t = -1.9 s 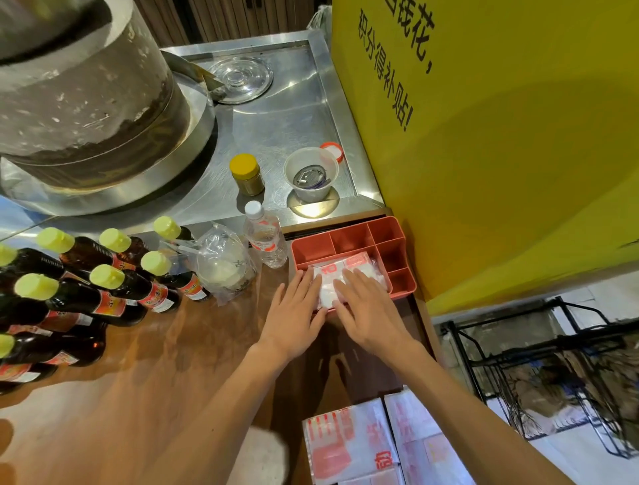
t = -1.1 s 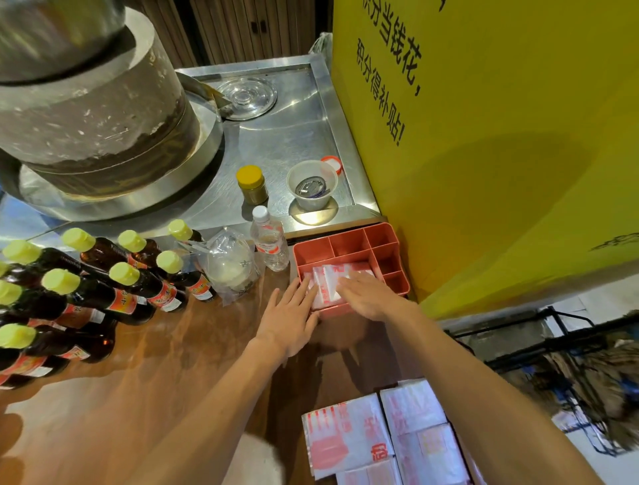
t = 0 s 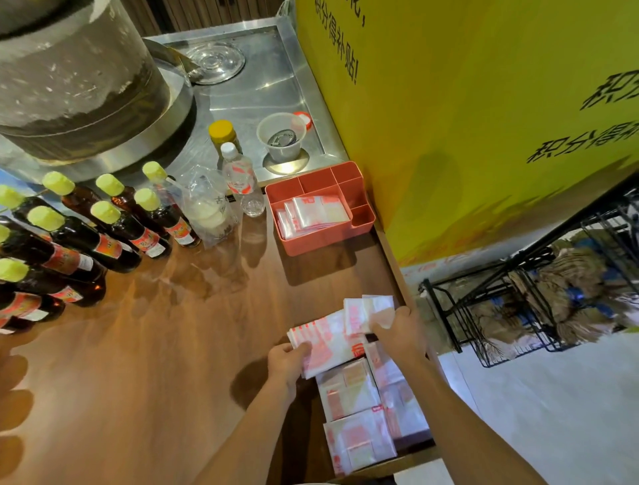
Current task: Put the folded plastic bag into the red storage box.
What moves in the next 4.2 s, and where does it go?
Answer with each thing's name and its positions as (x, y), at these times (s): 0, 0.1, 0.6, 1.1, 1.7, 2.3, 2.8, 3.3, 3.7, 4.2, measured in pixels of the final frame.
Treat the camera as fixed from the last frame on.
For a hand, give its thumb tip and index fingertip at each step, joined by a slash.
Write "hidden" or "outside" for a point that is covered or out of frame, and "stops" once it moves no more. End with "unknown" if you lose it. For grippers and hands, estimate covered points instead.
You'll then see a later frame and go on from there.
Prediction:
large folded plastic bag with red print: (326, 343) (326, 341) (280, 265) (265, 229) (266, 225) (277, 215) (308, 205) (306, 204) (308, 210) (309, 213)
folded white-and-red plastic bag: (368, 314) (368, 313) (351, 213) (311, 199) (316, 207) hidden hidden hidden hidden hidden
left hand: (310, 345)/(307, 348) (307, 340)/(307, 340) (254, 265)/(257, 264) (240, 229)/(244, 230) (240, 226)/(243, 225) (252, 215)/(255, 216) (280, 209)/(276, 204) (298, 230)/(294, 208) (296, 235)/(294, 214) (281, 236)/(288, 214)
right hand: (372, 321)/(396, 316) (371, 321)/(393, 317) (368, 223)/(380, 214) (327, 204)/(327, 192) (292, 236)/(299, 215) (314, 190)/(312, 186) (333, 201)/(335, 185) (310, 226)/(310, 202) (298, 237)/(307, 209) (299, 252)/(296, 219)

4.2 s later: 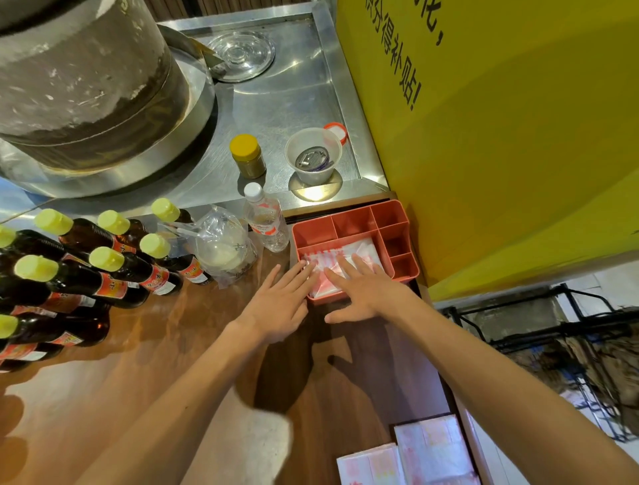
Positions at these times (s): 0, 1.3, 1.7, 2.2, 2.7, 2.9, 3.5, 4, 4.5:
folded white-and-red plastic bag: (370, 468) (370, 468) (370, 468) (367, 459) (336, 439) (317, 400) (296, 304) (271, 300) (277, 294)
folded white-and-red plastic bag: (433, 449) (433, 449) (433, 449) (427, 449) (404, 435) (390, 392) (360, 267) (346, 259) (350, 266)
left hand: (308, 298)/(318, 266) (351, 397)/(356, 349) outside/(346, 433) (364, 484)/(354, 474) (323, 444)/(326, 438) (305, 408)/(303, 397) (277, 310)/(268, 295) (253, 305)/(246, 292) (259, 297)/(255, 285)
right hand: (327, 315)/(325, 267) (400, 361)/(414, 315) (441, 465)/(471, 441) (431, 459)/(466, 446) (425, 431)/(433, 428) (413, 383)/(423, 377) (383, 266)/(380, 253) (357, 267)/(361, 247) (326, 290)/(332, 260)

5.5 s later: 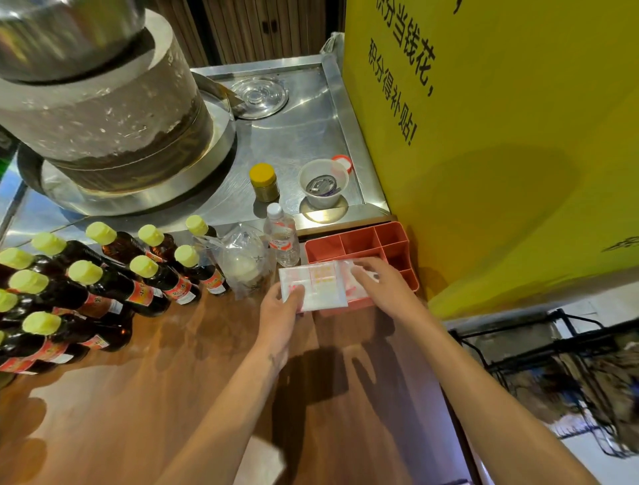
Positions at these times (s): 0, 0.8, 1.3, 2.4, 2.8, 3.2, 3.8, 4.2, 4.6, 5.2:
folded white-and-red plastic bag: (313, 286) (335, 277) (342, 279) (338, 274) stops
folded white-and-red plastic bag: outside outside outside outside outside outside outside outside (324, 372) (311, 301)
folded white-and-red plastic bag: outside outside outside outside outside outside outside outside (408, 381) (375, 273)
left hand: (302, 287)/(300, 278) (327, 312)/(327, 278) (319, 319)/(321, 284) (343, 371)/(346, 323) (387, 476)/(398, 423) outside/(384, 476) outside outside/(362, 484) (315, 373)/(315, 362) (302, 297)/(302, 295)
right hand: (349, 269)/(350, 259) (346, 277)/(343, 257) (323, 310)/(325, 282) (361, 354)/(367, 305) (427, 444)/(435, 393) outside/(458, 481) outside outside/(448, 482) (425, 357)/(430, 337) (396, 269)/(394, 251)

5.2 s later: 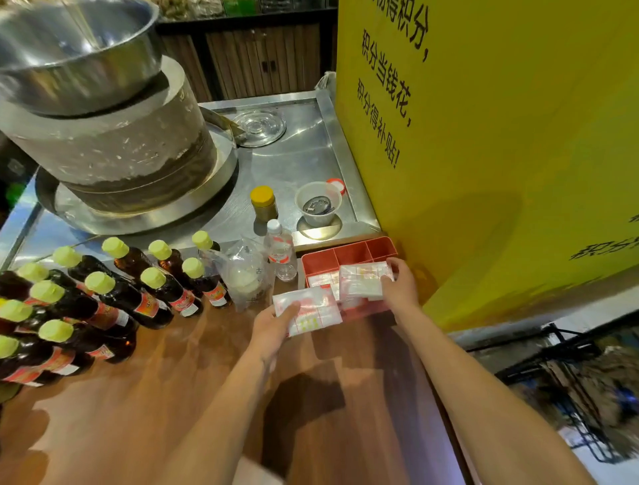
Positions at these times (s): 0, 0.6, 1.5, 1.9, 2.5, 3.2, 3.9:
folded white-and-red plastic bag: (308, 309) (304, 304) (315, 295) (339, 289) (336, 286) (342, 292) (339, 293)
left hand: (299, 304)/(299, 303) (295, 297)/(296, 297) (308, 288)/(309, 288) (335, 284)/(335, 282) (325, 307)/(324, 281) (323, 322)/(321, 288) (308, 334)/(318, 289)
right hand: (385, 279)/(383, 262) (341, 304)/(343, 279) (336, 317)/(343, 277) (347, 286)/(362, 256) (343, 289)/(344, 267) (321, 324)/(324, 292) (315, 321)/(321, 291)

